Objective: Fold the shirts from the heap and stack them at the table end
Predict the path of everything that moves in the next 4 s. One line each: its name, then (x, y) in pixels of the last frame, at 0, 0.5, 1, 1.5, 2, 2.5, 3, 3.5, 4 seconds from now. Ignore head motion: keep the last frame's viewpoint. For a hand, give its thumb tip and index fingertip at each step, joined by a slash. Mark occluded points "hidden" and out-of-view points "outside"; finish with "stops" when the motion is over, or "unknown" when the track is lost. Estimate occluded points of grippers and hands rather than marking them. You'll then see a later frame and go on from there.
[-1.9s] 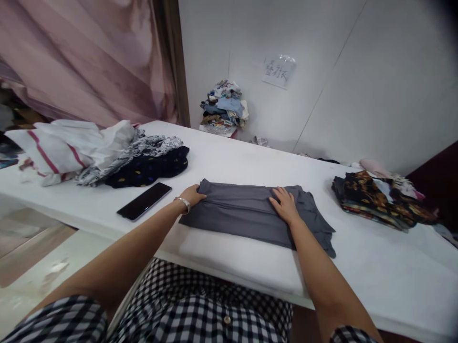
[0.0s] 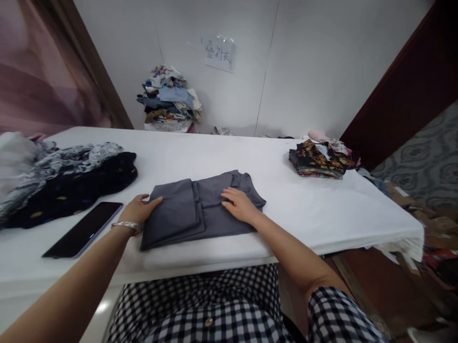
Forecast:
gray shirt: (204, 207) (208, 209) (208, 208) (211, 208) (219, 201) (239, 202) (239, 203) (226, 207) (228, 208)
left hand: (162, 198)/(148, 197) (165, 208)/(161, 202) (163, 210)/(161, 203) (172, 205)/(163, 199) (207, 177)/(199, 167) (221, 193)/(214, 188) (229, 198)/(221, 191) (214, 200)/(214, 195) (214, 200)/(214, 194)
right hand: (223, 203)/(219, 196) (192, 198)/(197, 185) (190, 199)/(188, 185) (213, 198)/(212, 184) (235, 188)/(229, 182) (257, 197)/(259, 180) (259, 194)/(263, 187) (245, 185)/(250, 185) (243, 181)/(245, 174)

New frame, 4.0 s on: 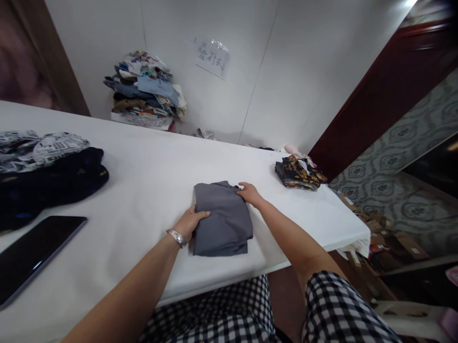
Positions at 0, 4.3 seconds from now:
gray shirt: (222, 219) (307, 172)
left hand: (211, 212)/(210, 205) (215, 211)/(218, 210)
right hand: (237, 191)/(238, 183) (267, 181)/(263, 180)

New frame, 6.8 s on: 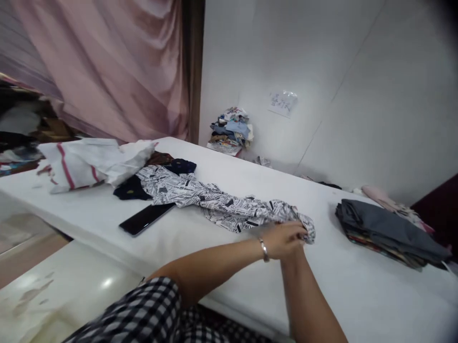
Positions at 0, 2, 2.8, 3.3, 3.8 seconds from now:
black and white newsprint shirt: (225, 205) (246, 216) (231, 215) (221, 211) (217, 211)

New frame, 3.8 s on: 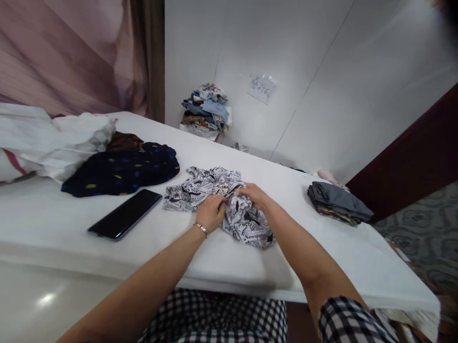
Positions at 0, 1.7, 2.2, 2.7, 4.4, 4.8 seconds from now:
black and white newsprint shirt: (223, 200) (253, 187) (255, 199) (249, 201) (241, 208) (248, 206)
left hand: (222, 204)/(227, 202) (220, 178)/(226, 177) (221, 220)/(225, 230) (232, 200)/(231, 196) unknown
right hand: (233, 191)/(233, 187) (314, 201)/(316, 202) (326, 222)/(322, 218) (304, 204)/(302, 198) (300, 216)/(300, 211) (302, 215)/(302, 209)

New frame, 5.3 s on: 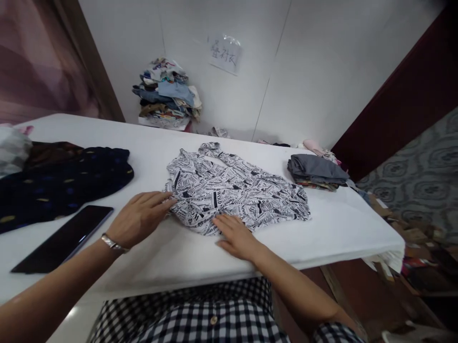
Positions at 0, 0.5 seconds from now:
left hand: (167, 210)/(176, 203) (217, 212)/(223, 202)
right hand: (217, 244)/(211, 220) (231, 227)/(226, 225)

